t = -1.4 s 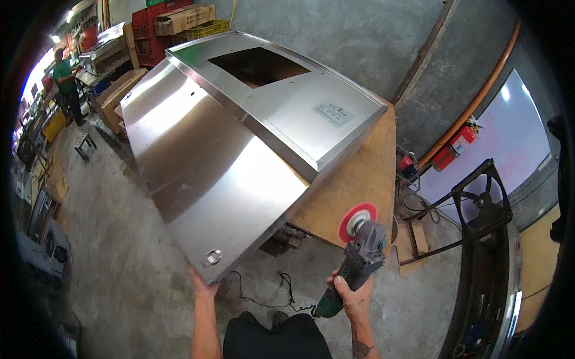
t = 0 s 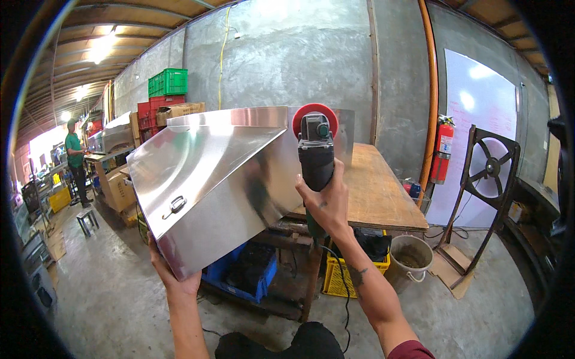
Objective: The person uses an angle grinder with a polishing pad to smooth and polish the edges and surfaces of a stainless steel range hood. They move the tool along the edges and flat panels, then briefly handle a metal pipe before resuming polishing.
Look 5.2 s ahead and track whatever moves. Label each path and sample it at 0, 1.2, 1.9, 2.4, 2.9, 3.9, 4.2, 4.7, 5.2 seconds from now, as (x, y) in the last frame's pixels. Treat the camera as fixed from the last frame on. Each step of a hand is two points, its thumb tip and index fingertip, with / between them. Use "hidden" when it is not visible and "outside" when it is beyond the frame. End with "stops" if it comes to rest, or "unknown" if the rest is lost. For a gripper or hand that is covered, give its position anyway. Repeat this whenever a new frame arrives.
angle grinder with red polishing pad: (316, 162) (307, 162) (317, 160) (310, 160) (313, 160) (310, 170) stops
right hand: (300, 178)/(326, 158) (293, 181)/(318, 157) (300, 178)/(326, 156) (296, 177)/(322, 154) (299, 178)/(323, 155) (294, 187)/(318, 163) (288, 191)/(313, 165) (291, 193)/(315, 167) (290, 192)/(310, 177)

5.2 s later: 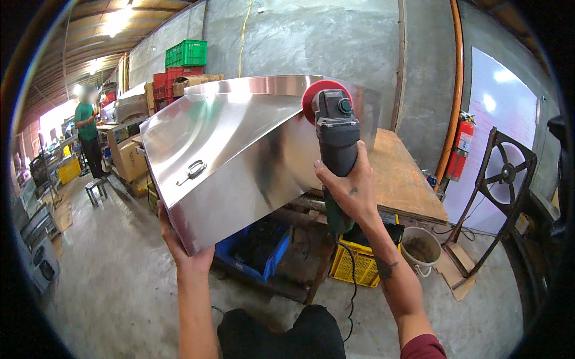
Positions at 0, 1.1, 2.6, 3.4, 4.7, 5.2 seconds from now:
angle grinder with red polishing pad: (336, 145) (329, 156) (307, 173) (301, 184) (282, 202) (286, 199)
stainless steel range hood: (252, 146) (249, 151) (249, 152) (241, 152) stops
right hand: (318, 165)/(339, 152) (310, 178)/(334, 158) (289, 205)/(319, 167) (282, 215)/(311, 178) (268, 236)/(294, 200) (271, 235)/(298, 198)

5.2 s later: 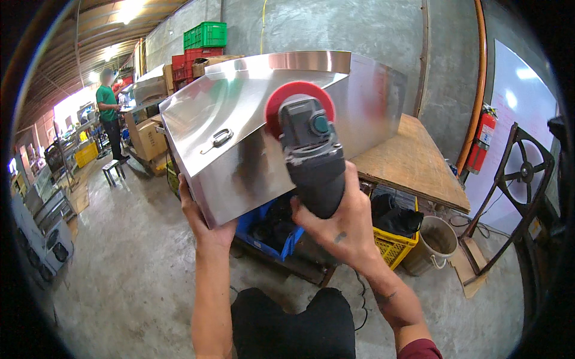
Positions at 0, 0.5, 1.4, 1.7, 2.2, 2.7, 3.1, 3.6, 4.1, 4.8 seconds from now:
angle grinder with red polishing pad: (314, 166) (315, 166) (274, 194) (300, 179) (289, 183) (256, 202) (262, 203) (272, 196) (270, 193) (249, 207)
stainless steel range hood: (265, 121) (266, 120) (269, 112) (266, 111) (262, 111) (263, 109) (264, 109) (261, 109) (260, 109) (267, 114)
right hand: (298, 202)/(327, 166) (295, 202)/(328, 162) (264, 238)/(294, 184) (279, 219)/(311, 180) (269, 226)/(298, 186) (247, 252)/(276, 192) (252, 251)/(283, 193) (254, 244)/(287, 189) (255, 241)/(287, 186) (245, 257)/(276, 196)

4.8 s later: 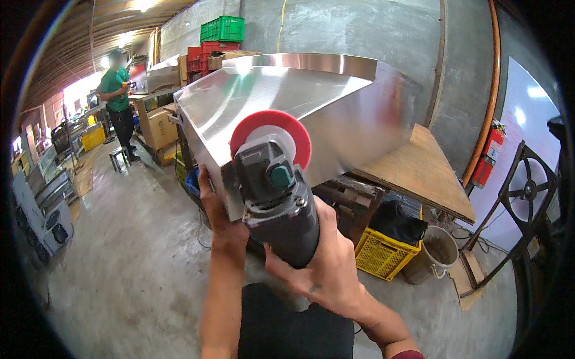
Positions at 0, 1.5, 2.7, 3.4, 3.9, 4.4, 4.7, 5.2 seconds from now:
angle grinder with red polishing pad: (279, 202) (406, 179) (336, 245) (261, 239) (307, 185) (378, 126) (401, 100) (409, 95)
stainless steel range hood: (289, 112) (295, 126) (303, 89) stops
left hand: (203, 165)/(228, 150) (190, 191)/(206, 178) (309, 114)/(311, 98) (302, 113)/(310, 97) (301, 113)/(310, 97) (295, 119)/(306, 103) stops
right hand: (269, 252)/(307, 193) (387, 192)/(404, 184) (300, 219)/(334, 262) (228, 208)/(263, 249) (281, 152)/(304, 202) (360, 104)/(370, 141) (389, 82)/(395, 112) (398, 79)/(405, 107)

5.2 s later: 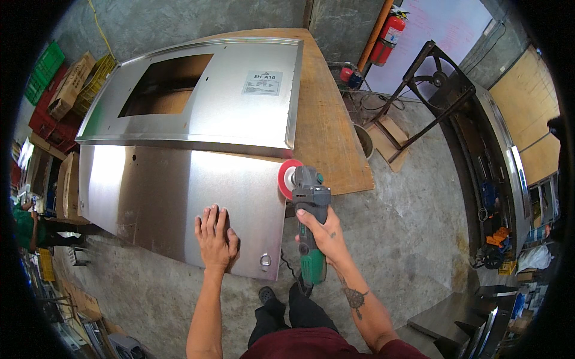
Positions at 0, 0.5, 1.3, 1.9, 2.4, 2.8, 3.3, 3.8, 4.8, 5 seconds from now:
angle grinder with red polishing pad: (309, 211) (307, 231) (291, 310) (334, 325) (349, 319) (357, 265) (249, 258) (168, 323) (255, 252) (270, 246)
stainless steel range hood: (193, 156) (193, 156) (193, 156) (193, 156) (193, 156) (193, 156) (193, 156) (175, 150) (204, 140) (204, 140)
left hand: (227, 231)/(222, 210) (228, 229)/(222, 207) (236, 236)/(226, 217) outside/(311, 342) (317, 356)/(322, 331) (352, 310)/(347, 295) (297, 304)/(267, 285) (206, 343)/(198, 338) (257, 281)/(245, 273) (235, 262)/(231, 259)
right hand: (300, 211)/(305, 206) (297, 233)/(304, 224) (282, 313)/(290, 302) (340, 316)/(334, 316) (359, 311)/(351, 309) (364, 264)/(350, 260) (265, 268)/(251, 262) (240, 256)/(220, 241) (251, 264)/(262, 266) (263, 254)/(273, 254)

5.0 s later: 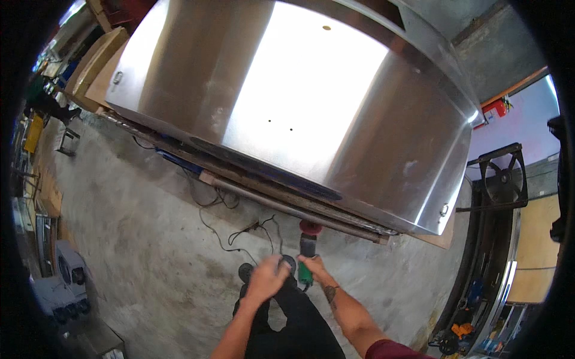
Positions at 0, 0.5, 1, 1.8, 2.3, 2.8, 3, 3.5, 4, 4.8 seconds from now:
angle grinder with red polishing pad: (307, 251) (314, 236) (322, 194) (336, 165) hidden hidden hidden hidden hidden hidden
black power cord: (247, 231) (247, 231) (247, 231) (247, 231) (247, 231) (247, 231) (250, 209) (254, 218) (255, 223) (252, 208)
left hand: (284, 267)/(275, 258) (220, 180)/(229, 179) (226, 181)/(234, 175) (225, 182)/(222, 166) (236, 185)/(242, 174) (237, 185)/(238, 172) (227, 188)/(224, 172) (225, 186)/(227, 171) (225, 187)/(229, 175) (231, 184)/(236, 171)
right hand: (297, 256)/(304, 260) (305, 231)/(312, 228) (317, 184)/(321, 182) (325, 171)/(328, 168) (318, 229)/(319, 222) (256, 258)/(247, 255) (254, 225)/(247, 219) (263, 256)/(254, 251) (271, 223)/(270, 213) (251, 204)/(250, 196)

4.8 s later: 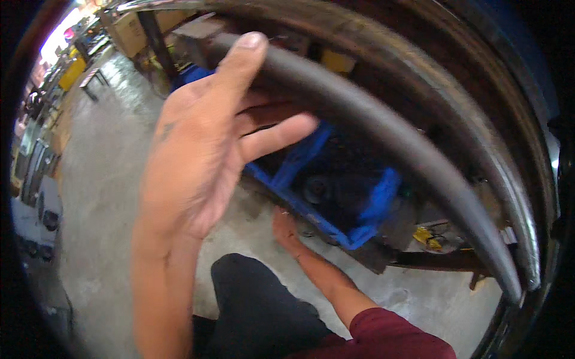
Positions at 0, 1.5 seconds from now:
black power cord: (287, 215) (281, 305)
left hand: (289, 26)/(303, 57) (311, 49)/(340, 92)
right hand: (278, 220)/(280, 208) (395, 201)/(401, 197)

